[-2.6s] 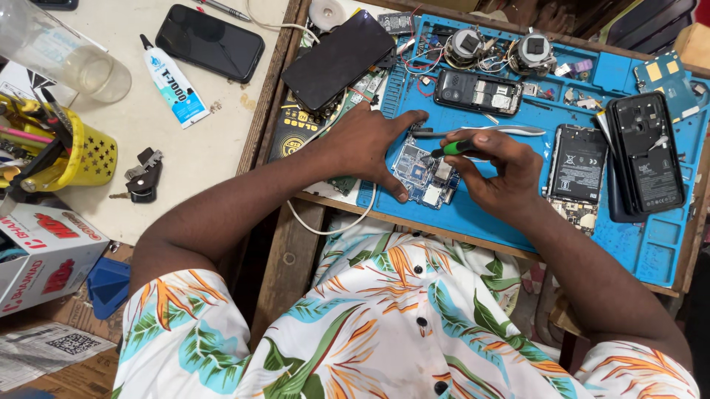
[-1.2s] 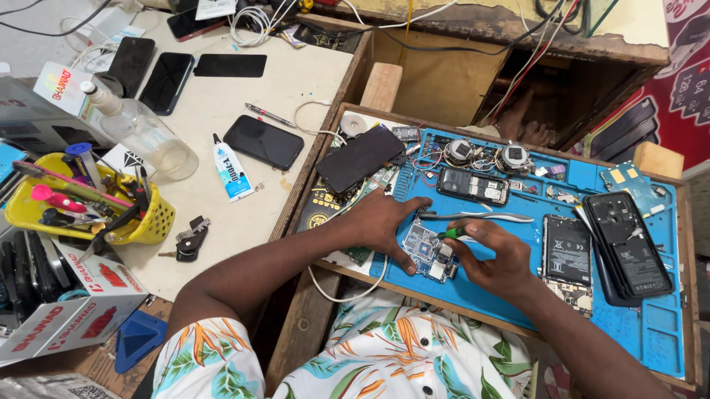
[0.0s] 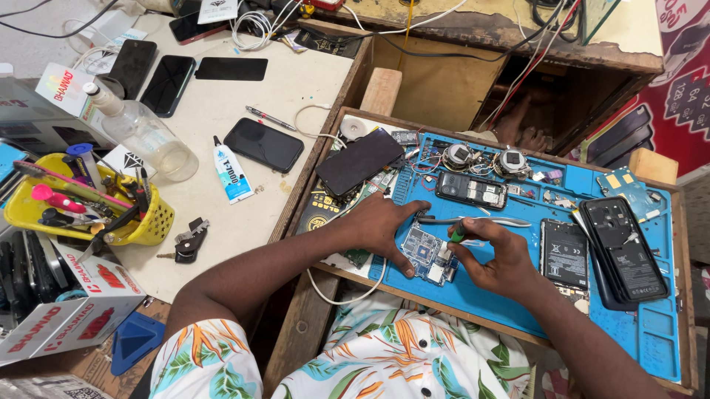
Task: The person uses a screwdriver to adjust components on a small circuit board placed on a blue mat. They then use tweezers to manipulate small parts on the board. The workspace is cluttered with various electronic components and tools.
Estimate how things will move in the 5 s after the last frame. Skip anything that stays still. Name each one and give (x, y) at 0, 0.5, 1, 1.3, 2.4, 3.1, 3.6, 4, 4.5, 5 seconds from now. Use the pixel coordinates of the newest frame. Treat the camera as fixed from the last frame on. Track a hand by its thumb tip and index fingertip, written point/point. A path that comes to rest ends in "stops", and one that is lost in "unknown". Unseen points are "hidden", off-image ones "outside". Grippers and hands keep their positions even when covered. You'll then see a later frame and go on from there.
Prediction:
green and black screwdriver: (457, 231) (454, 244) (459, 243) (457, 244) (449, 247) (445, 243) stops
right hand: (453, 250)/(466, 221) (445, 261)/(465, 236) (451, 256)/(472, 228) (458, 256)/(474, 231) (445, 259)/(461, 236) (446, 266)/(455, 232) (443, 262)/(448, 239) (445, 261)/(453, 235) (442, 259)/(455, 232) (443, 263)/(450, 236)

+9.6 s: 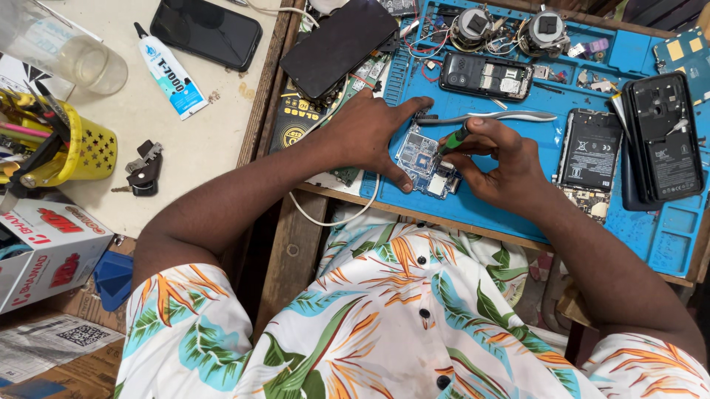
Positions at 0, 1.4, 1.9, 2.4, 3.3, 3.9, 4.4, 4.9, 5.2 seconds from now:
right hand: (452, 159)/(473, 121) (448, 161)/(474, 121) (448, 160)/(474, 121) (448, 162)/(473, 123) (448, 163)/(470, 126) (448, 164)/(470, 128) (447, 163)/(470, 127) (445, 165)/(467, 134) (451, 156)/(492, 124)

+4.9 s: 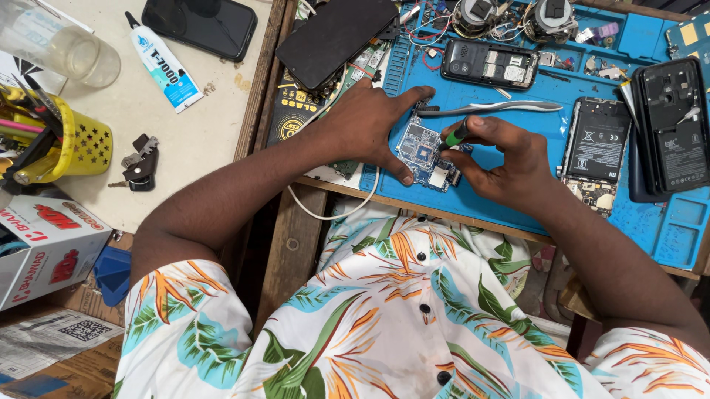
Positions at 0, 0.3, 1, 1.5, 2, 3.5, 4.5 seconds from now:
green and black screwdriver: (453, 137) (466, 129) (461, 139) (450, 133) (442, 129) (505, 117) (501, 123)
right hand: (449, 155)/(473, 123) (456, 145)/(499, 112) (454, 154)/(485, 130) (450, 159)/(471, 123) (440, 167)/(458, 116) (502, 129)/(529, 95) (490, 133)/(515, 102)

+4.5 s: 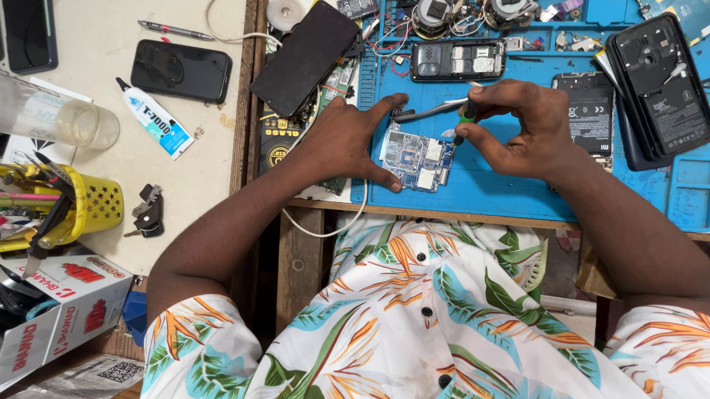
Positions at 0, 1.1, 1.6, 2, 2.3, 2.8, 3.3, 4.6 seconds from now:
green and black screwdriver: (466, 117) (448, 127) (423, 158) (423, 158) (422, 160) (408, 170) (407, 169) (402, 165)
left hand: (394, 198)/(402, 97) (394, 200)/(400, 99) (392, 200)/(400, 101) (392, 201)/(399, 101) (378, 206)/(400, 103) stops
right hand: (459, 128)/(473, 95) (446, 150)/(453, 97) (419, 182)/(430, 138) (420, 180)/(430, 137) (418, 178)/(434, 139) (406, 186)/(417, 158) (407, 179)/(417, 157) (410, 174)/(416, 154)

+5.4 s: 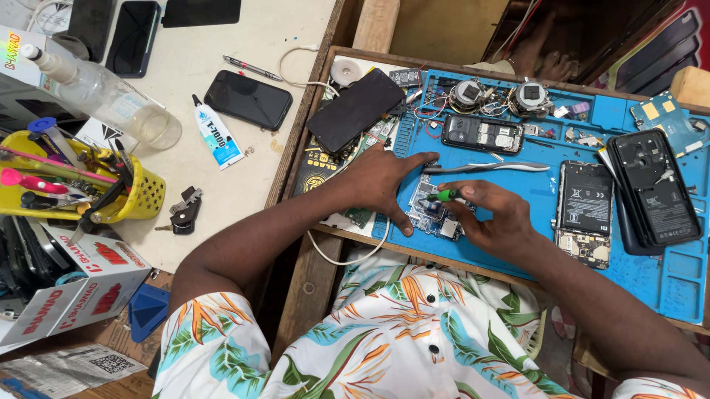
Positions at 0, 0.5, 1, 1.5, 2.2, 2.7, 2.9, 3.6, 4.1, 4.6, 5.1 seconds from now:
green and black screwdriver: (443, 196) (447, 194) (443, 181) (462, 174) (464, 176) (467, 176) (469, 177) (454, 179) (457, 176) (459, 177) (456, 192)
left hand: (404, 240)/(434, 156) (404, 240)/(434, 157) (405, 239)/(434, 156) (404, 236)/(434, 155) (404, 238)/(434, 155) (405, 239)/(434, 155) (407, 240)/(432, 158) (420, 156)/(425, 143) (417, 165)/(421, 159) stops
right hand: (447, 206)/(464, 189) (447, 206)/(465, 187) (448, 205)/(456, 175) (463, 183)/(485, 159) (467, 184)/(486, 163) (470, 185)/(490, 164) (472, 186)/(492, 165) (462, 190)/(489, 172) (494, 199)/(469, 182) (495, 198)/(479, 185) (490, 210)/(472, 198)

